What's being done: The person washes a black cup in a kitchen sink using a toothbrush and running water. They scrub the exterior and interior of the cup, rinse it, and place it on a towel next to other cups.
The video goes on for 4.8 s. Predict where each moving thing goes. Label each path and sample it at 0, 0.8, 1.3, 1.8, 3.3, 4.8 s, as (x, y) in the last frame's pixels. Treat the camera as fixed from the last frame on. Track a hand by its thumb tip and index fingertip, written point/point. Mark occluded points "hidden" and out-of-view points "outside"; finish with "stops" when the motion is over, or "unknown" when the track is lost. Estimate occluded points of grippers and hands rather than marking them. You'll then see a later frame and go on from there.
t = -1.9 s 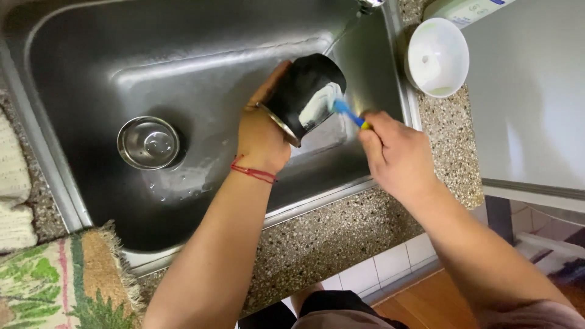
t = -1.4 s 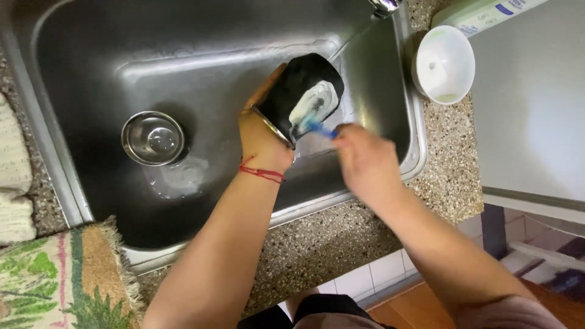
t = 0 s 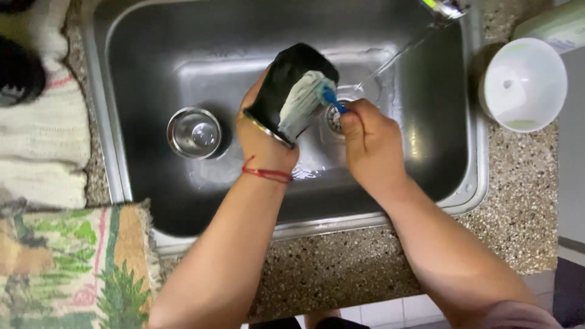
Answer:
black cup with white lettering and steel rim: (292, 94) (289, 94) (283, 101) (293, 102) (308, 113) (297, 112)
blue and yellow toothbrush: (341, 108) (321, 129) (319, 127) (308, 145) (339, 112) (328, 125)
left hand: (277, 66)/(282, 63) (266, 75)/(267, 58) (261, 90)/(261, 67) (281, 90)/(270, 66) (293, 111)/(296, 69) (288, 95)/(265, 66)
right hand: (347, 112)/(340, 118) (324, 137)/(325, 140) (330, 141)/(329, 143) (314, 153)/(318, 162) (346, 119)/(346, 142) (340, 133)/(338, 150)

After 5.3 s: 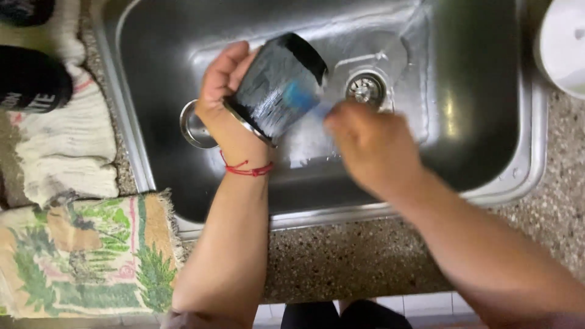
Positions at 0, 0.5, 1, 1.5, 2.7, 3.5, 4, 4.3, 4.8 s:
black cup with white lettering and steel rim: (277, 88) (286, 87) (278, 86) (279, 88) (279, 82) (280, 87) (288, 89) (285, 90) (289, 92)
blue and yellow toothbrush: (319, 110) (311, 120) (307, 124) (319, 105) (334, 88) (308, 119) (323, 103) (328, 97) (308, 122)
left hand: (239, 71)/(241, 47) (262, 82)/(266, 57) (261, 76)/(261, 53) (248, 77)/(253, 63) (256, 73)/(252, 49) (261, 80)/(257, 55) (268, 83)/(262, 55) (267, 80)/(260, 56) (274, 80)/(266, 58)
right hand: (332, 112)/(335, 133) (319, 128)/(333, 134) (316, 131)/(331, 135) (332, 107)/(338, 122) (342, 99)/(347, 121) (321, 123)/(325, 136) (336, 112)/(329, 121) (338, 105)/(343, 134) (321, 134)/(329, 147)

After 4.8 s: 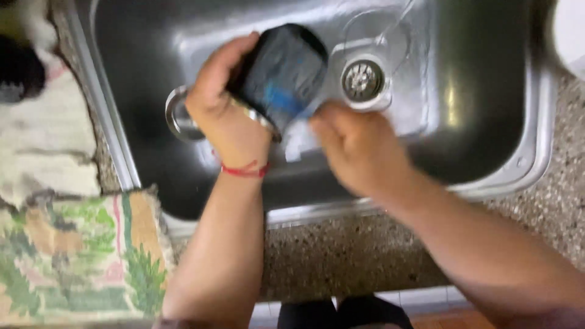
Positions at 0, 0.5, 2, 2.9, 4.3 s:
black cup with white lettering and steel rim: (280, 79) (296, 84) (315, 86) (328, 92) (345, 98)
blue and yellow toothbrush: (302, 111) (401, 40) (341, 84) (350, 64) (394, 44)
left hand: (263, 66)/(254, 40) (281, 62)/(279, 40) (326, 123)/(307, 31) (331, 117)/(318, 35) (360, 123)/(338, 49)
right hand: (315, 124)/(324, 139) (390, 65)/(379, 73) (350, 85)/(359, 103) (359, 63)/(372, 81) (386, 47)/(343, 55)

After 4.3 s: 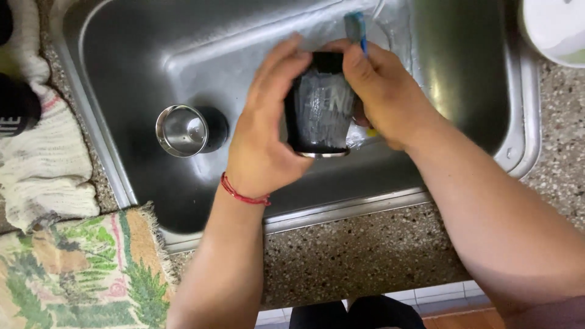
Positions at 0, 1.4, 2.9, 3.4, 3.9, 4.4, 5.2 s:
black cup with white lettering and steel rim: (320, 104) (272, 87) (271, 93) (269, 88) (261, 85) (263, 79) (268, 82)
blue and yellow toothbrush: (364, 48) (295, 96) (286, 112) (280, 118) (275, 123) (272, 122) (283, 108)
left hand: (338, 128)/(306, 58) (258, 80)/(254, 60) (252, 83)/(257, 62) (256, 82)/(247, 57) (242, 82)/(232, 55) (247, 76)/(226, 49) (256, 82)/(245, 58)
right hand: (351, 53)/(318, 61) (303, 101)/(324, 122) (300, 115)/(302, 129) (287, 123)/(311, 143) (282, 127)/(307, 147) (280, 128)/(302, 146) (292, 111)/(296, 130)

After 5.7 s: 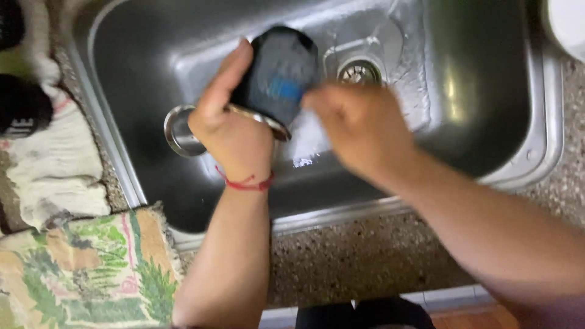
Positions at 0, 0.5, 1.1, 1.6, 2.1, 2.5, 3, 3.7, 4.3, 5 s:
black cup with white lettering and steel rim: (277, 80) (269, 80) (276, 74) (282, 62) (278, 70) (277, 64) (281, 75) (278, 69) (283, 65) (308, 74)
blue and yellow toothbrush: (297, 92) (294, 89) (296, 94) (296, 88) (292, 106) (313, 58) (332, 37) (296, 107) (300, 97) (512, 20)
left hand: (256, 76)/(244, 50) (246, 78)/(230, 55) (255, 74)/(235, 49) (263, 77)/(241, 46) (245, 72)/(232, 49) (248, 75)/(257, 54) (243, 68)/(254, 49) (247, 74)/(235, 46) (263, 74)/(249, 35) (271, 102)/(293, 43)
right hand: (308, 99)/(309, 118) (307, 89)/(322, 124) (314, 97)/(314, 116) (307, 92)/(331, 121) (312, 104)/(302, 114) (325, 61)/(329, 90) (345, 42)/(350, 72) (305, 112)/(328, 131) (313, 97)/(325, 126) outside/(470, 11)

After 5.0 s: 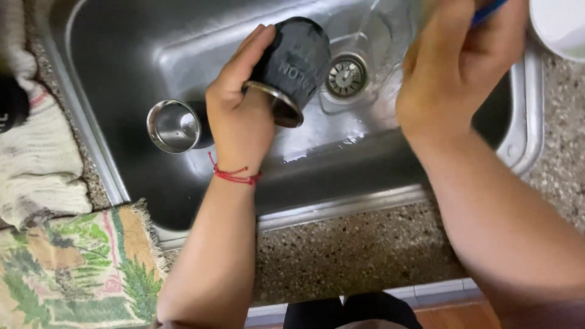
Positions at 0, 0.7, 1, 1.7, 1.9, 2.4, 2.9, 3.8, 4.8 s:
black cup with white lettering and steel rim: (290, 69) (277, 67) (283, 68) (287, 68) (284, 69) (276, 71) (277, 76) (285, 66) (270, 70)
blue and yellow toothbrush: (484, 13) (398, 22) (338, 75) (343, 70) (343, 71) (339, 72) (332, 78) (330, 78) (319, 55)
left hand: (254, 97)/(273, 36) (238, 73)/(254, 29) (251, 62)/(252, 32) (244, 55)/(256, 36) (260, 65)/(254, 36) (283, 77)/(256, 35) (308, 106)/(266, 38) (300, 85)/(261, 28) (298, 67)/(258, 24)
right hand: outside/(445, 4) outside/(341, 10) (332, 11)/(306, 34) (321, 27)/(300, 27) (315, 31)/(295, 25) (321, 29)/(292, 34) (293, 44)/(285, 72) (331, 14)/(301, 42) (294, 29)/outside

